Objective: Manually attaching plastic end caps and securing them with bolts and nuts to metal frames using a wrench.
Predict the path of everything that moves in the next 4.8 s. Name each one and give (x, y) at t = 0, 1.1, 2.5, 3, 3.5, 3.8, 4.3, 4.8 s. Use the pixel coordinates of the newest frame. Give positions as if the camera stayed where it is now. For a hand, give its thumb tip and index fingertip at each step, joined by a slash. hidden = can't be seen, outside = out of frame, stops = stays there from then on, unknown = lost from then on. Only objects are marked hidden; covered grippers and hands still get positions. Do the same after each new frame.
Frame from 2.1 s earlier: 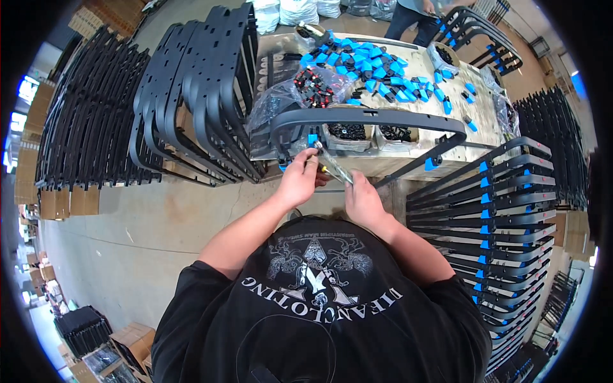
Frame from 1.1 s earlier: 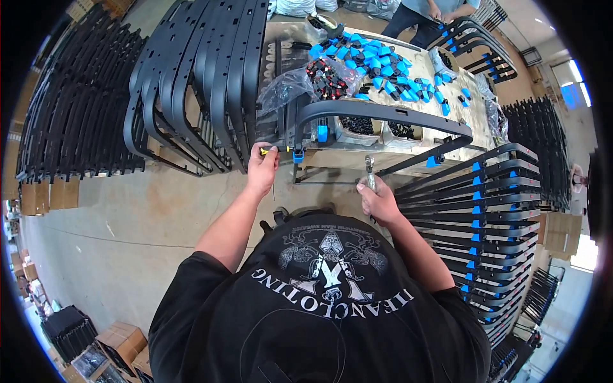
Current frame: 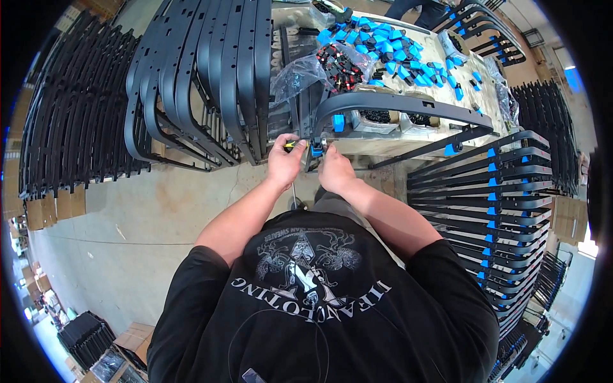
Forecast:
silver ratchet wrench: (325, 158) (327, 176) (322, 162) (323, 172) (321, 164) (322, 159) (322, 163) (338, 158)
left hand: (302, 143)/(298, 139) (303, 143)/(296, 141) (298, 142)/(293, 145) (302, 141)/(297, 143) (299, 142)/(295, 145) (299, 141)/(293, 142) (301, 166)/(284, 152) (307, 151)/(304, 156)
right hand: (323, 165)/(330, 155) (316, 153)/(315, 164) (317, 171)/(322, 170) (316, 167)/(317, 175) (317, 168)/(325, 166) (320, 171)/(331, 158) (315, 183)/(324, 170) (334, 164)/(340, 155)

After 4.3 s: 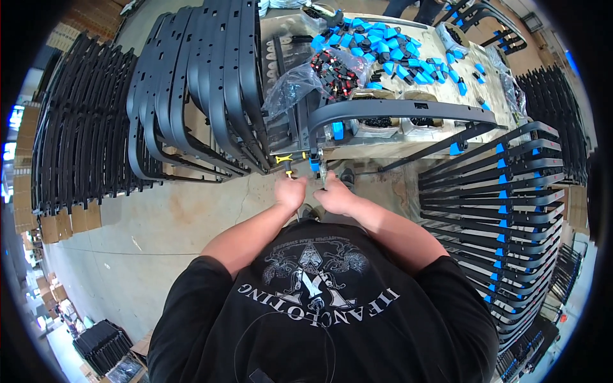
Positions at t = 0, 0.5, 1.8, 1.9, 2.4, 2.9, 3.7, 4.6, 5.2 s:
silver ratchet wrench: (323, 172) (338, 166) (434, 166) (433, 165) (444, 166) (453, 163) (449, 166) (461, 164) (444, 164)
yellow and black T-handle hex key: (287, 163) (289, 160) (468, 164) (477, 158) (457, 144) (459, 143) (460, 147) stops
left hand: (302, 177)/(285, 164) (306, 162)/(304, 168) (440, 155)/(436, 150) (443, 158)/(435, 152) (456, 155)/(441, 143) (458, 152)/(456, 153) (456, 168)/(452, 170) (465, 155)/(464, 162) (448, 164)/(440, 162)
right hand: (317, 193)/(326, 179) (335, 173)/(340, 163) (466, 163)/(466, 158) (474, 156)/(472, 153) (463, 136)/(451, 139) (467, 137)/(456, 137) (464, 137)/(457, 155) (461, 142)/(459, 149) (457, 142)/(459, 147)

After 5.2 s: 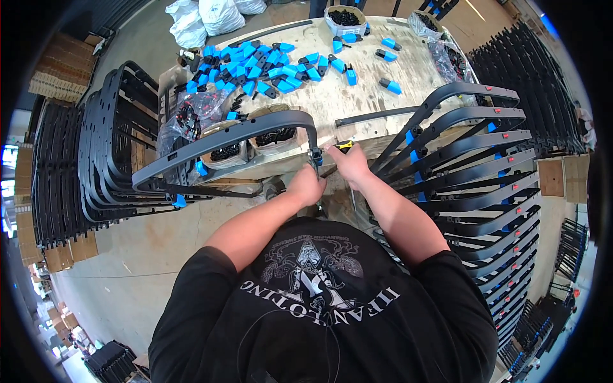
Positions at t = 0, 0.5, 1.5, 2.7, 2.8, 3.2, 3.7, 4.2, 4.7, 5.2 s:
silver ratchet wrench: (316, 177) (322, 181) (318, 178) (312, 183) (309, 183) (312, 186) (311, 184) (314, 183) (319, 184) (277, 164)
left hand: (319, 177)/(311, 175) (325, 168)/(321, 173) (323, 178)/(314, 176) (319, 177)/(318, 182) (313, 177)/(314, 181) (319, 176)/(315, 184) (318, 176)/(315, 183) (322, 177)/(309, 173) (325, 177)/(312, 175) (288, 165)/(285, 166)
right hand: (326, 149)/(342, 152) (331, 148)/(347, 151) (328, 148)/(344, 148) (348, 143)/(341, 150) (349, 139)/(339, 152) (342, 138)/(333, 153) (336, 142)/(332, 158) (339, 141)/(335, 155) (338, 187)/(345, 189) (344, 157)/(341, 163)

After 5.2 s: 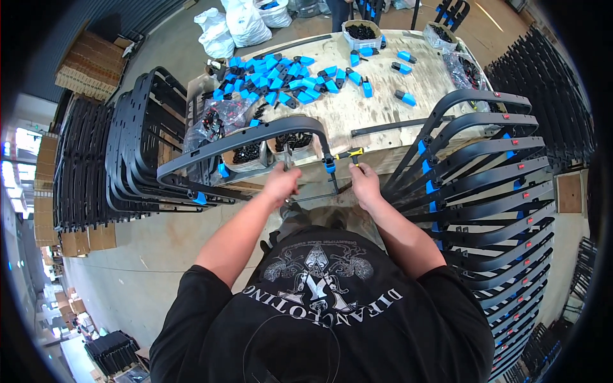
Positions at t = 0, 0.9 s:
yellow and black T-handle hex key: (353, 155) (293, 148)
left hand: (298, 172)/(296, 173) (230, 232)/(231, 228)
right hand: (352, 165)/(349, 171) (294, 166)/(299, 173)

